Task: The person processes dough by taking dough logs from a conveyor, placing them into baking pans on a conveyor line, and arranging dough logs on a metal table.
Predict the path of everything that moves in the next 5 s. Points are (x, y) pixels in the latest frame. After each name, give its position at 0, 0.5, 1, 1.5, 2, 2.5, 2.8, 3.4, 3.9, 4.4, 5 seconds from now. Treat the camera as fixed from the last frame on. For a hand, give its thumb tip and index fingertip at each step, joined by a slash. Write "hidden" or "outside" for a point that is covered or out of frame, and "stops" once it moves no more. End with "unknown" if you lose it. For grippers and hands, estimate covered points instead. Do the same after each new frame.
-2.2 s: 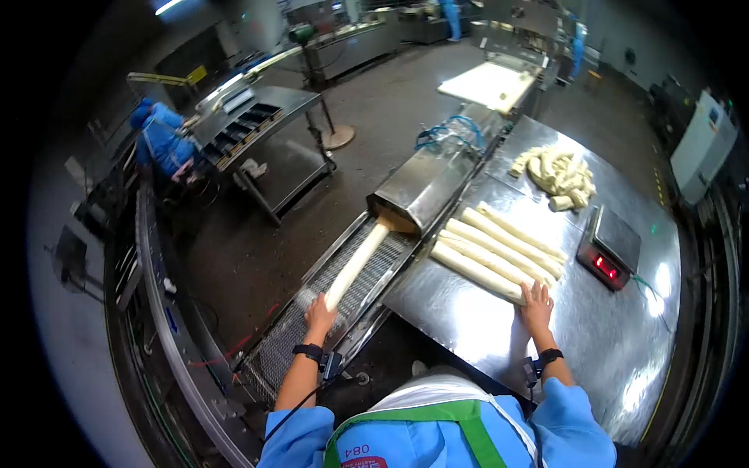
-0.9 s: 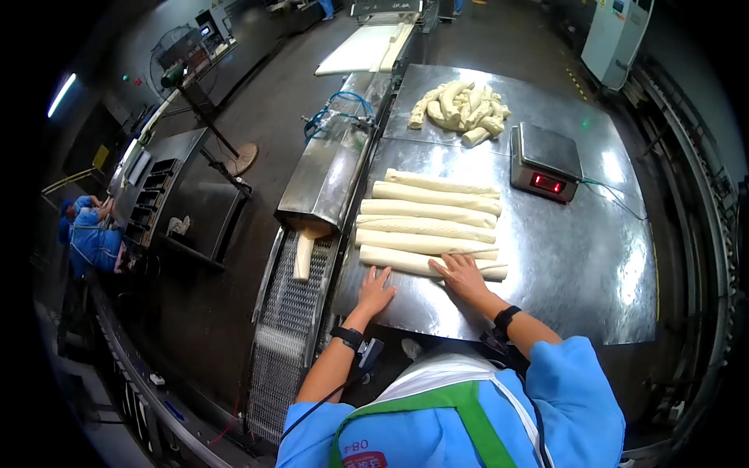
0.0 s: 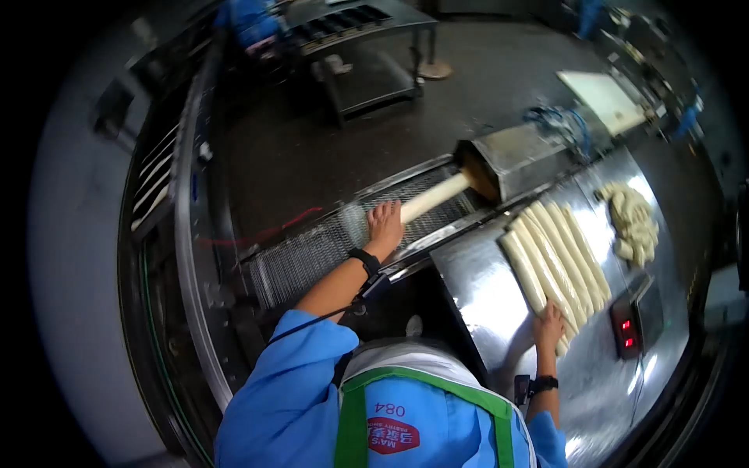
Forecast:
long pale dough log: (530, 284) (530, 284) (530, 284) (530, 284) (530, 284) (530, 284) (530, 284) (514, 285) (498, 286) (503, 270) (454, 258)
long pale dough log: (543, 274) (543, 274) (543, 274) (543, 274) (543, 274) (543, 274) (543, 274) (543, 274) (543, 274) (543, 274) (500, 247)
long pale dough log: (427, 200) (409, 209) (377, 222) (349, 235) (323, 244) (284, 234) (222, 178) (133, 130) (138, 254) stops
long pale dough log: hidden hidden (445, 200) (445, 200) (445, 200) (445, 200) (445, 200) (445, 200) (394, 218) (282, 139) (150, 226)
left hand: (401, 223)/(399, 203) (367, 243)/(363, 226) (339, 275)/(330, 260) (314, 287)/(303, 270) (292, 287)/(286, 275) (258, 244)/(270, 247) (201, 184)/(221, 181) (138, 123)/(142, 123) (278, 225)/(279, 206) (193, 148)/(207, 144) (163, 216)/(162, 223)
right hand: (539, 319)/(551, 301) (539, 309)/(545, 290) (533, 303)/(545, 289) (535, 300)/(546, 286) (534, 313)/(550, 295) (546, 321)/(562, 316) (544, 345)/(564, 313) unknown

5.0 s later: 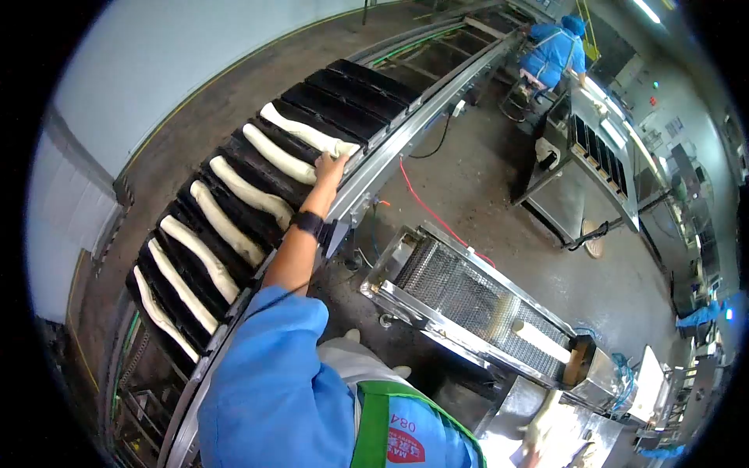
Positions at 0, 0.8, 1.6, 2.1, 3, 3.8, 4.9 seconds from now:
long pale dough log: (538, 427) (348, 88) (331, 118) (331, 118) (331, 118) (331, 118) hidden
long pale dough log: (552, 431) (360, 73) (350, 105) (350, 105) (350, 105) (350, 105) hidden
long pale dough log: (307, 133) (296, 146) (303, 134) (303, 134) (303, 134) (303, 134) hidden
long pale dough log: (542, 342) (542, 342) (497, 248) (426, 58) (398, 67) (398, 67) hidden
long pale dough log: hidden hidden hidden hidden (562, 238) (549, 217) (564, 378)
black five-slot baking pan: (324, 123) (313, 134) (326, 131) (327, 130) (348, 115) (327, 120) hidden
left hand: (345, 157)/(330, 153) (343, 178)/(340, 168) (339, 178)/(335, 170) (343, 178)/(338, 173) (382, 123)/(382, 116) (392, 112)/(382, 116) (556, 254)/(569, 245)
right hand: (528, 429)/(534, 427) (373, 95)/(377, 89) (527, 282)/(532, 269) (456, 71)/(451, 67) (498, 194)/(497, 192) (512, 203)/(508, 190) (541, 411)/(545, 411)

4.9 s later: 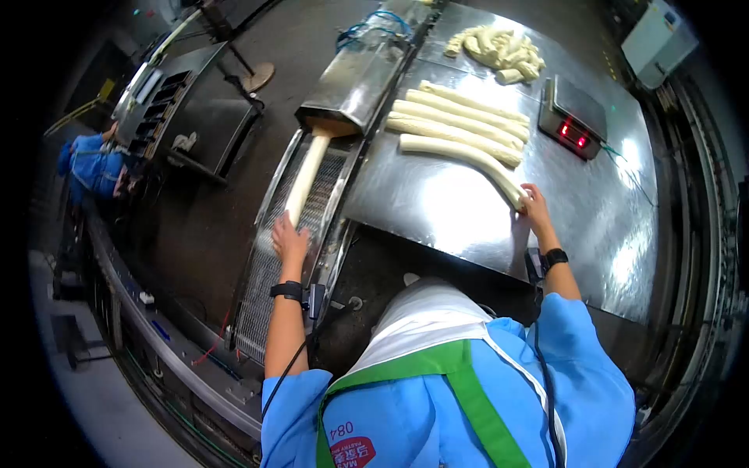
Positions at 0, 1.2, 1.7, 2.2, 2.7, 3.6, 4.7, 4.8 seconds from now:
long pale dough log: (468, 154) (453, 143) stops
long pale dough log: (305, 178) (429, 194) (447, 159) stops
long pale dough log: hidden (317, 155) (317, 155) (317, 155) (309, 180) (399, 174) (443, 168) (444, 169)
left hand: (303, 231)/(285, 212) (414, 206)/(407, 183) (362, 207)/(356, 189) (353, 212)/(346, 199) (293, 229)/(280, 220) (373, 185)/(355, 160) (398, 172)/(394, 154) (361, 173)/(356, 156)
right hand: (521, 198)/(520, 186) (489, 206)/(489, 183) (450, 237)/(446, 208) (492, 183)/(483, 158) (497, 186)/(489, 162) (476, 204)/(481, 175) (511, 193)/(513, 180) (512, 192)/(515, 180)

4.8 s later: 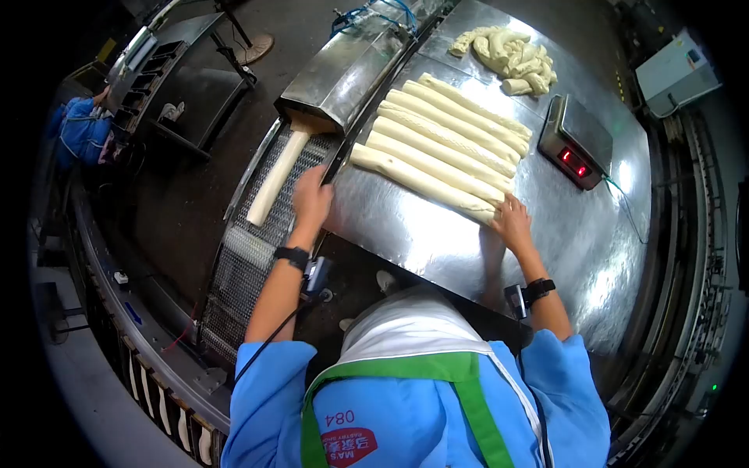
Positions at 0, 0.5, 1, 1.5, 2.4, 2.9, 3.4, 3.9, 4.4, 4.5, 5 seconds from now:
long pale dough log: (435, 166) (435, 166) (435, 166) (435, 166) (435, 166) (435, 166) (435, 166) (435, 166) (435, 166) (435, 166) (327, 174)
long pale dough log: (423, 184) (423, 184) (423, 184) (423, 184) (423, 184) (423, 184) (423, 184) (423, 184) (423, 184) (423, 184) (277, 208)
long pale dough log: (277, 178) (269, 186) (249, 219) (179, 275) (139, 380) (148, 386) stops
long pale dough log: (475, 106) (475, 106) (471, 99) (434, 129) (78, 284) (134, 361) stops
long pale dough log: hidden hidden hidden (339, 110) (339, 110) (339, 110) (339, 110) (339, 110) (172, 252) (185, 246) (113, 276)
black five-slot baking pan: hidden hidden (127, 342) (127, 342) (127, 342) (133, 351) (136, 344) (129, 327) (136, 345) stops
left hand: (326, 186)/(321, 167) (249, 240)/(244, 229) (248, 261)/(233, 256) (183, 280)/(195, 269) (145, 372)/(148, 375) (151, 359)/(147, 361) (158, 355)/(158, 355) (153, 348)/(153, 349) (170, 287)/(159, 276) (184, 272)/(175, 258) (111, 284)/(118, 272)
right hand: (496, 220)/(502, 208) (507, 136)/(513, 120) (510, 118)/(517, 103) (441, 119)/(452, 109) (64, 290)/(71, 278) (101, 352)/(105, 345) (225, 234)/(220, 216) (304, 225)/(301, 200) (369, 253)/(373, 229) (391, 248)/(402, 227) (240, 230)/(261, 204)

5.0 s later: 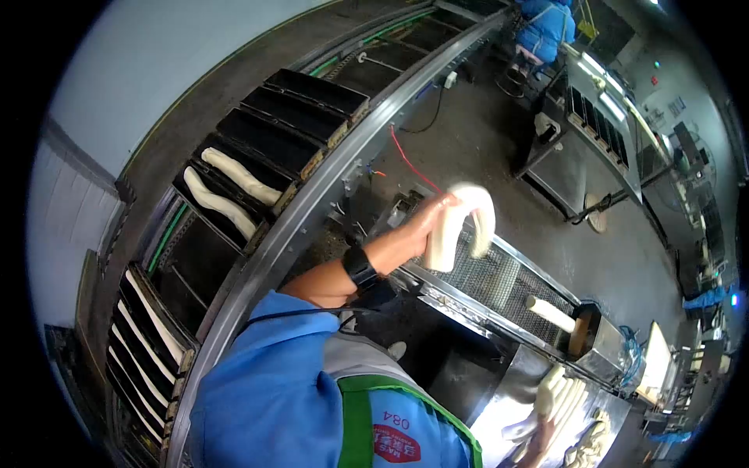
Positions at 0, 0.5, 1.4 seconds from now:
long pale dough log: (554, 401) (480, 70) (309, 94)
long pale dough log: (543, 398) (410, 54) (276, 118)
long pale dough log: (467, 197) (258, 138) (242, 139)
left hand: (460, 202)/(467, 201) (287, 143)/(288, 141) (282, 157)/(268, 145)
right hand: (542, 400)/(551, 395) (445, 69)/(447, 57) (309, 69)/(316, 58)

